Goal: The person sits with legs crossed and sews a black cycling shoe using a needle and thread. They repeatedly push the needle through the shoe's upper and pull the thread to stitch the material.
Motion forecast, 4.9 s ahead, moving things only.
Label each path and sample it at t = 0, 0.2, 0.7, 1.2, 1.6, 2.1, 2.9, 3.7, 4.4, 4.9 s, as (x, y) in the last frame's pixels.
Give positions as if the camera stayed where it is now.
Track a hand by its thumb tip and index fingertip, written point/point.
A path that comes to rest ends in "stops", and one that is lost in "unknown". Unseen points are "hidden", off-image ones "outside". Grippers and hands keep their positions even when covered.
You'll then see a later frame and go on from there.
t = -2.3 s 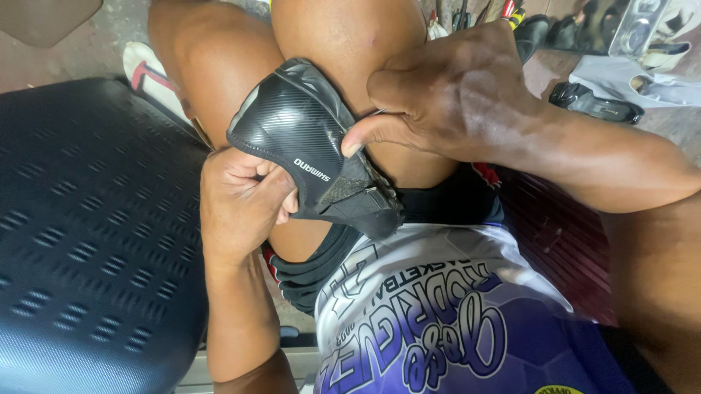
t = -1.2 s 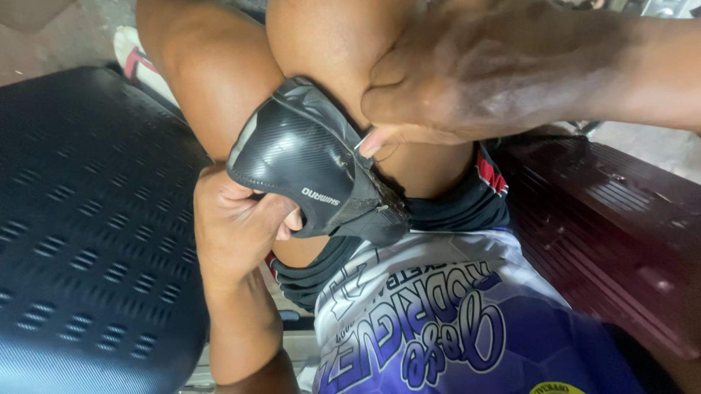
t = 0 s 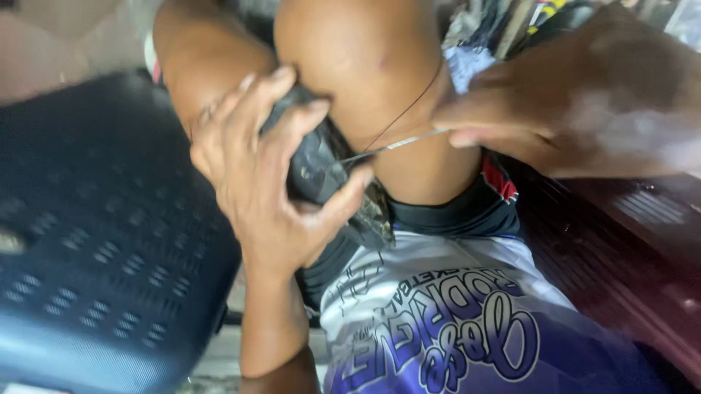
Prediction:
black Shimano cycling shoe: (323, 170) (312, 168) (305, 134) (330, 157) (330, 157) (321, 162) (308, 167) (319, 166) (320, 163) (316, 161)
sewing awl needle with brass-colored handle: (416, 139) (424, 126) (425, 126) (367, 123) (451, 136) (448, 135) (441, 132) (380, 139) (390, 139) (379, 138)
black sewing thread: (403, 112) (406, 108) (401, 105) (378, 133) (361, 180) (370, 114) (384, 128) (278, 199) (267, 207) (420, 74)
left hand: (363, 172)/(313, 115) (294, 196)/(234, 156) (363, 167)/(341, 147) (285, 149)/(272, 136) (371, 183)/(329, 110) (395, 191)/(285, 90) (256, 186)/(259, 183) (264, 175)/(243, 167) (184, 239)/(176, 266) (290, 189)/(287, 188)
right hand: (462, 135)/(430, 114) (471, 137)/(441, 114) (461, 138)/(439, 117) (386, 159)/(368, 127) (411, 175)/(409, 154) (508, 46)/(500, 30) (406, 177)/(389, 101) (346, 193)/(350, 108) (346, 188)/(348, 105) (336, 199)/(330, 108)

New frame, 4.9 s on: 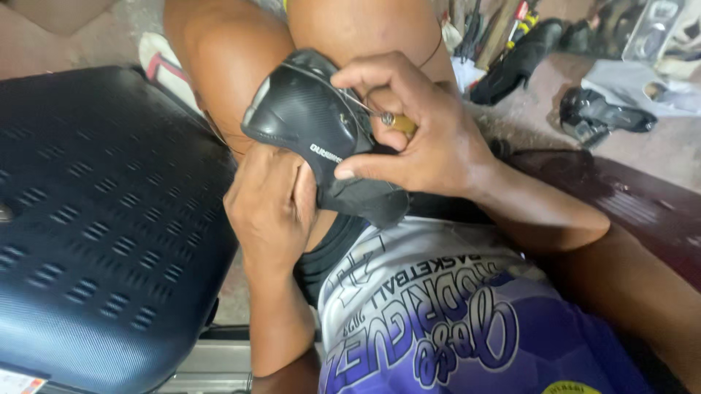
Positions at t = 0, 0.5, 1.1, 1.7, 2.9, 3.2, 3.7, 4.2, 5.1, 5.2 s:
black Shimano cycling shoe: (325, 137) (322, 135) (324, 139) (317, 144) (319, 145) (325, 146) (330, 155) (319, 145) (309, 144) (307, 145)
sewing awl needle with brass-colored handle: (387, 118) (387, 116) (390, 104) (387, 102) (387, 117) (387, 121) (370, 130) (354, 139) (348, 134) (343, 137)
black sewing thread: (427, 58) (278, 175) (277, 175) (370, 117) (406, 53) (404, 48) (398, 48) stops
left hand: (296, 168)/(293, 167) (244, 171)/(254, 203) (253, 171)/(243, 208) (290, 167)/(286, 165) (306, 168)/(301, 174) (313, 169)/(300, 173) (335, 162)/(321, 129) (328, 157)/(309, 126) (338, 165)/(320, 136) (338, 165)/(320, 136)
right hand: (341, 178)/(341, 86) (349, 181)/(351, 72) (363, 169)/(357, 80) (358, 170)/(348, 76) (335, 140)/(364, 136) (349, 122)/(371, 128) (465, 100)/(436, 91) (397, 148)/(365, 129) (382, 125)/(364, 124) (377, 127)/(361, 127)

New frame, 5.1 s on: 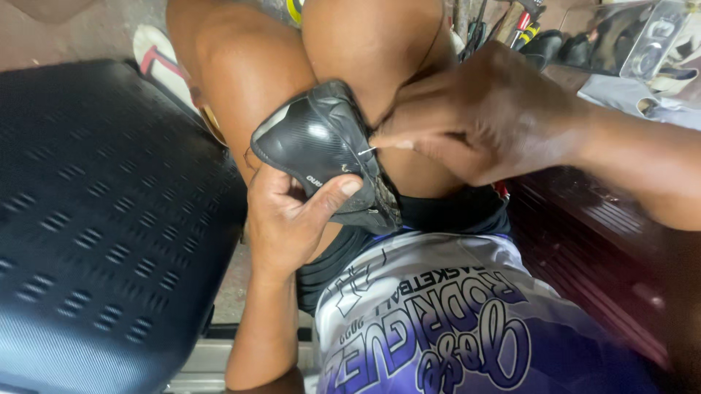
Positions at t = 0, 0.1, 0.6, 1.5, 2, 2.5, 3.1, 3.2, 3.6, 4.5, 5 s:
black Shimano cycling shoe: (329, 156) (326, 157) (323, 161) (325, 151) (324, 156) (328, 151) (332, 151) (333, 151) (341, 154) (343, 152) (353, 157)
sewing awl needle with brass-colored handle: (370, 149) (366, 152) (362, 158) hidden hidden (356, 142) (376, 139) (379, 137) (383, 136) (394, 129) (392, 161)
left hand: (357, 179)/(339, 148) (356, 179)/(339, 148) (354, 181)/(334, 146) (358, 170)/(334, 136) (356, 164)/(329, 129) (355, 159)/(331, 129) (353, 161)/(340, 138) (354, 158)/(343, 137) (361, 160)/(331, 117) (367, 156)/(358, 136) (364, 171)/(353, 142)
right hand: (406, 141)/(388, 139) (402, 143)/(385, 142) (417, 148)/(381, 148) (395, 154)/(395, 147) (382, 157)/(383, 140) (375, 147)/(388, 139) (392, 153)/(404, 135) (387, 161)/(406, 134) (386, 164)/(422, 134) (397, 163)/(432, 122) (416, 151)/(401, 166)

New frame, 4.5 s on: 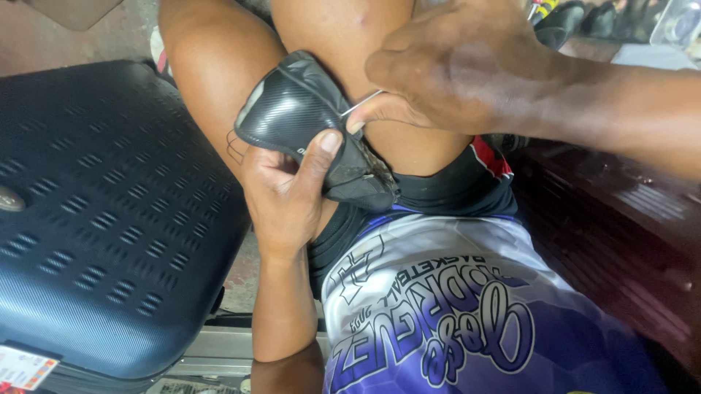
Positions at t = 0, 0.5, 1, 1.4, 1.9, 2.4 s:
black Shimano cycling shoe: (314, 129) (324, 133) (318, 131) (320, 133) (319, 145) (332, 152)
sewing awl needle with brass-colored handle: (364, 102) (370, 136) (358, 127) (424, 61) (470, 52) (535, 9)
left hand: (338, 132)/(329, 112) (335, 146)/(324, 119) (334, 151)/(316, 124) (334, 152)/(317, 120) (328, 168)/(316, 126) (302, 134)/(308, 90)
right hand: (369, 136)/(402, 91) (392, 124)/(382, 142) (374, 151)/(400, 117) (417, 96)/(432, 71) (488, 69)/(468, 53) (551, 34)/(537, 31)

